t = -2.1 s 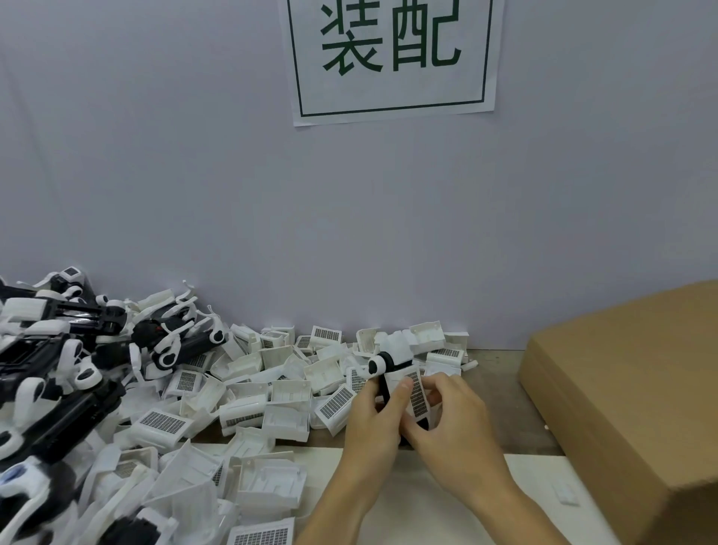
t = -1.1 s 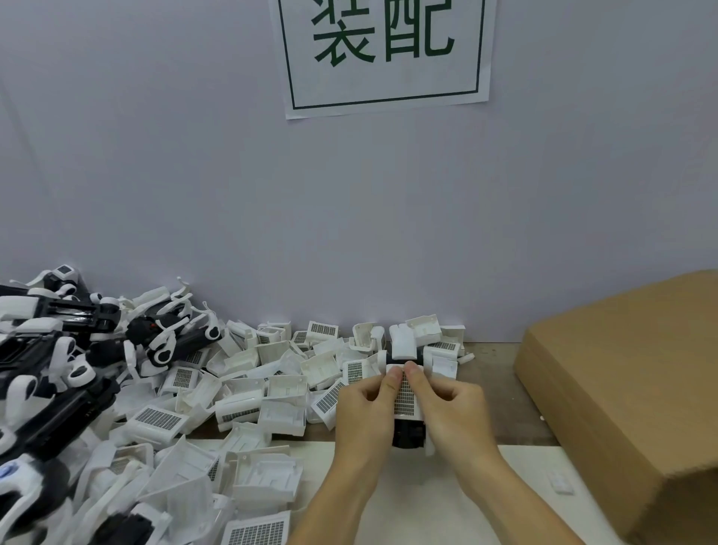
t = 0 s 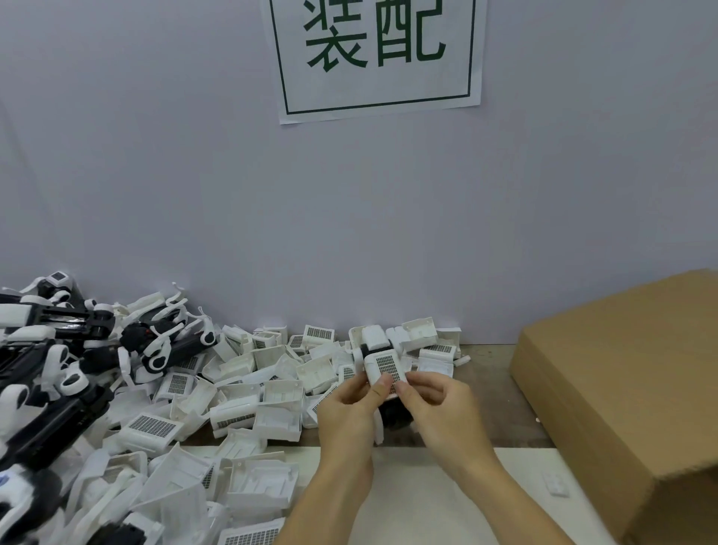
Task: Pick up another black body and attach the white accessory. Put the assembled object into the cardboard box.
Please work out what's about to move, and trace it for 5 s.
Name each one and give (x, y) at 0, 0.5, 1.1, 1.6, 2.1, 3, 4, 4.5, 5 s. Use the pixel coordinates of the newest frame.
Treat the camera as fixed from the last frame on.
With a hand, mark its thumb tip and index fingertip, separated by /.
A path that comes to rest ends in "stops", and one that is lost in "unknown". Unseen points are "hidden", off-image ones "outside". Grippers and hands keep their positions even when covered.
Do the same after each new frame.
black toy robot dog body with white legs: (386, 380) (435, 375) (416, 398) (635, 248) hidden hidden hidden hidden hidden
white cover with grid panel: (386, 370) (441, 356) hidden hidden hidden hidden hidden hidden hidden
black toy robot dog body with white legs: (179, 348) (179, 348) (179, 348) (179, 348) (179, 348) hidden (225, 304) (366, 346) (425, 380)
left hand: (389, 376)/(389, 371) (360, 361)/(365, 355) (356, 359)/(371, 362) (373, 371)/(398, 373) (402, 402)/(410, 392) (286, 313)/(287, 290) (241, 302)/(215, 289) (351, 379)/(379, 312) (395, 380)/(428, 328)
right hand: (397, 379)/(395, 370) (460, 366)/(448, 377) (435, 428)/(414, 407) (628, 253)/(611, 259) (443, 350)/(426, 345) (400, 407)/(382, 396) (389, 412)/(370, 403) (377, 413)/(382, 350) (390, 395)/(408, 371)

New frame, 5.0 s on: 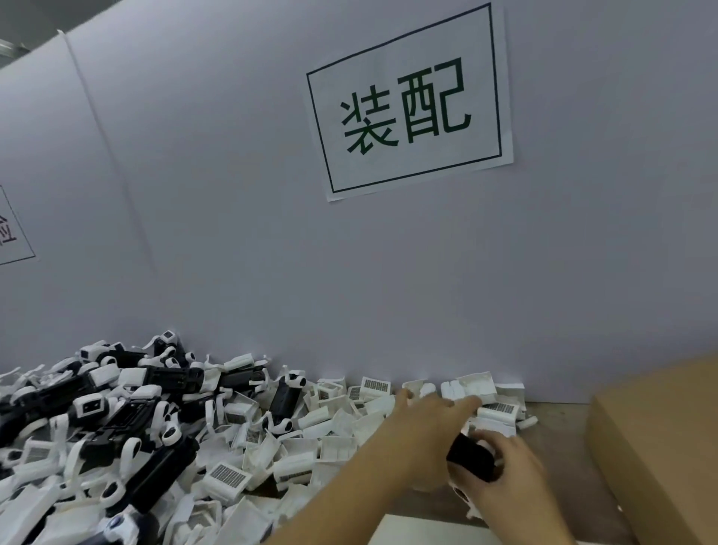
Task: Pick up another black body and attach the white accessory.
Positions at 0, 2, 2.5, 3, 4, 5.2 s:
black toy robot dog body with white legs: (469, 454) (477, 473) (467, 468) (496, 476) (432, 453) (451, 470)
left hand: (439, 450)/(474, 394) (489, 464)/(496, 464) (484, 491)/(496, 465) (506, 498)/(514, 466) (452, 436)/(445, 441) (456, 451)/(465, 455)
right hand: (435, 466)/(456, 439) (451, 516)/(459, 474) unknown

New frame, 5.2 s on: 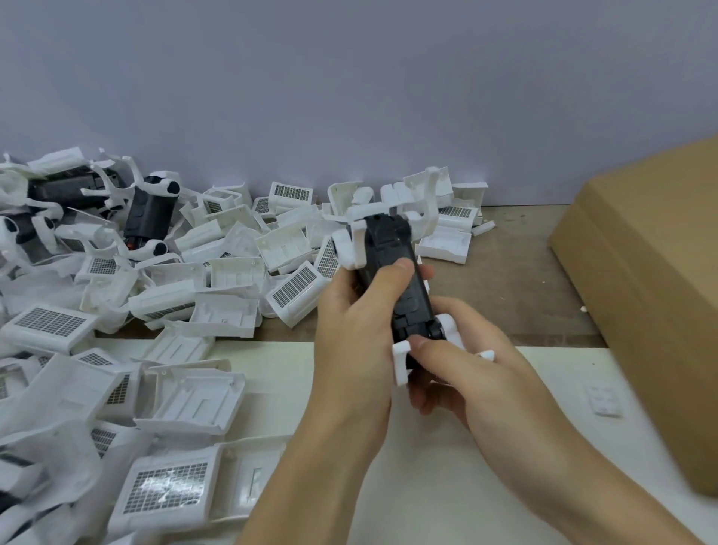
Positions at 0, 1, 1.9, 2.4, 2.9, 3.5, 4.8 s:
black toy robot dog body with white legs: (398, 287) (400, 285) (336, 280) (348, 283) (355, 278) (439, 300) (420, 284)
white cover with grid panel: (404, 275) (404, 275) (404, 275) (404, 275) (445, 265) (442, 290) (422, 273)
left hand: (410, 261)/(416, 266) (410, 264)/(415, 264) (324, 254)/(339, 240) (366, 230)/(374, 260) (346, 264)/(363, 254) (426, 246)/(451, 270) (427, 230)/(442, 241)
right hand: (410, 339)/(380, 309) (425, 339)/(390, 293) (442, 320)/(427, 273) (433, 314)/(411, 277) (459, 271)/(448, 298) (490, 231)/(448, 283) (451, 255)/(406, 264)

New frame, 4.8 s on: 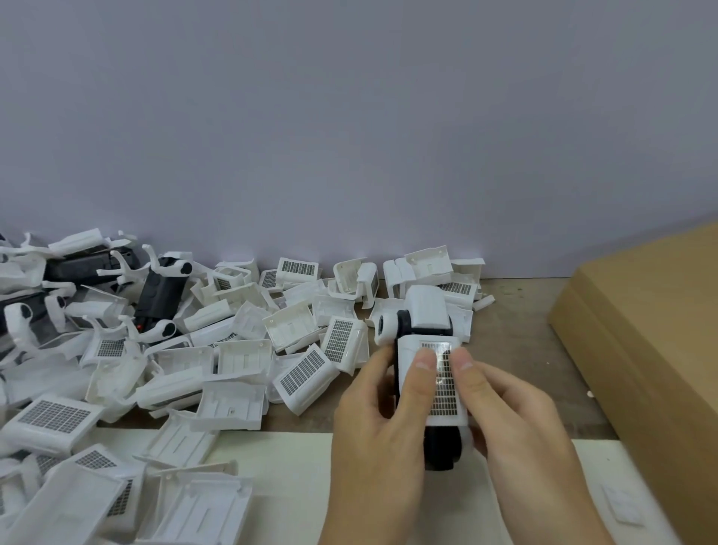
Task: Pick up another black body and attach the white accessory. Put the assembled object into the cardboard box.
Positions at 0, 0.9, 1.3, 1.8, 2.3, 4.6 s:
black toy robot dog body with white legs: (431, 388) (440, 386) (430, 376) (414, 347) (463, 364) hidden
white cover with grid panel: (433, 381) (442, 378) (430, 367) (411, 334) (467, 328) hidden
black toy robot dog body with white legs: (160, 296) (160, 296) (160, 296) (160, 296) (160, 296) (321, 211)
left hand: (436, 337)/(449, 344) (433, 367)/(464, 365) (427, 357)/(451, 358) (416, 347)/(422, 347) (359, 340)/(356, 313) (385, 370)/(403, 361)
right hand: (459, 362)/(414, 361) (468, 357)/(423, 360) (454, 366)/(437, 351) (405, 399)/(423, 322) (496, 346)/(456, 370) (334, 134)/(320, 159)

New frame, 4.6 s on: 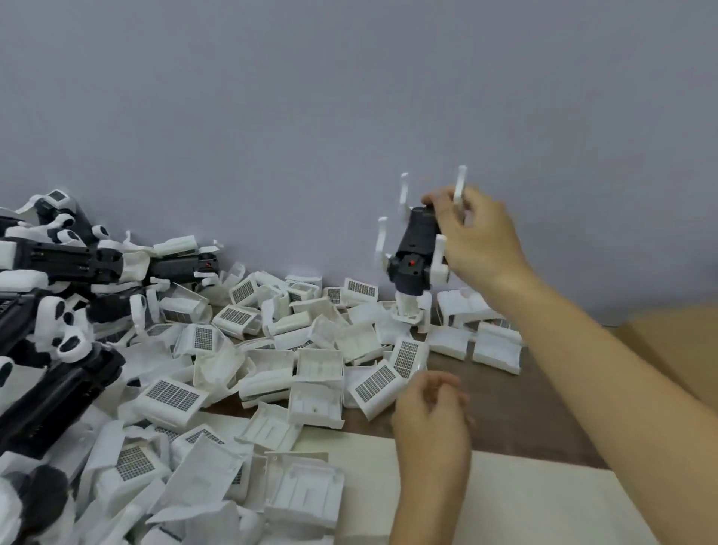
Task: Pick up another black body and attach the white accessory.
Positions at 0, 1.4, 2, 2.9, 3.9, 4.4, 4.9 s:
black toy robot dog body with white legs: (416, 249) (469, 362) (518, 381) (430, 384) (466, 381) (468, 384) (459, 383)
left hand: (450, 391)/(469, 384) (433, 355)/(447, 353) (506, 400)/(504, 360) (402, 372)/(430, 357) (434, 350)/(478, 363) (425, 355)/(469, 370) (428, 355)/(457, 363)
right hand: (437, 189)/(419, 206) (441, 437)/(464, 341) (491, 423)/(485, 336) (514, 375)/(501, 357) (442, 411)/(448, 388) (465, 427)/(446, 394) (441, 414)/(437, 377)

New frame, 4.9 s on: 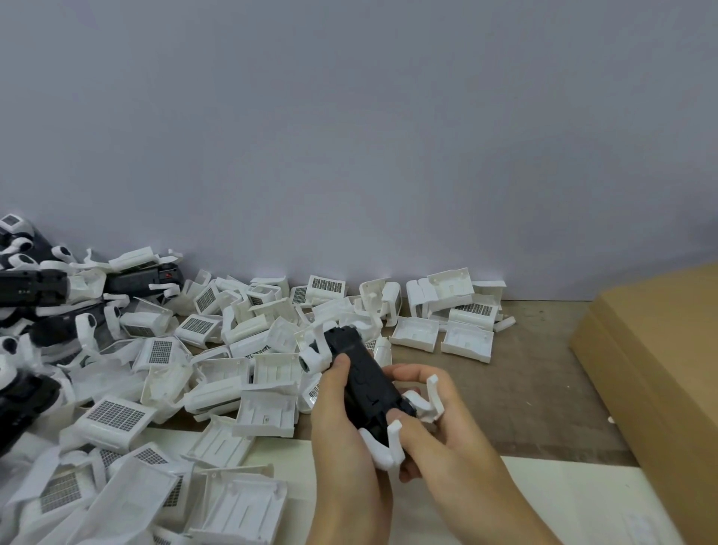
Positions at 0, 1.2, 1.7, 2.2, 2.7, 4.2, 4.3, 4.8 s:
black toy robot dog body with white legs: (366, 388) (374, 393) (407, 381) (425, 390) (430, 394) (425, 379) (419, 373) (454, 363)
white cover with grid panel: (467, 343) (467, 343) (512, 364) (434, 382) (434, 393) (426, 375) (421, 368) (454, 344)
left hand: (356, 355)/(393, 360) (384, 355)/(381, 351) (403, 374)/(379, 377) (417, 370)/(437, 355) (417, 369)/(449, 362) (423, 371)/(436, 351) (424, 367)/(433, 350) (373, 353)/(396, 355)
right hand: (386, 416)/(378, 376) (470, 368)/(445, 363) (514, 347)/(531, 322) (447, 368)/(444, 333) (441, 370)/(454, 355) (435, 373)/(415, 364) (436, 367)/(425, 350) (481, 347)/(463, 355)

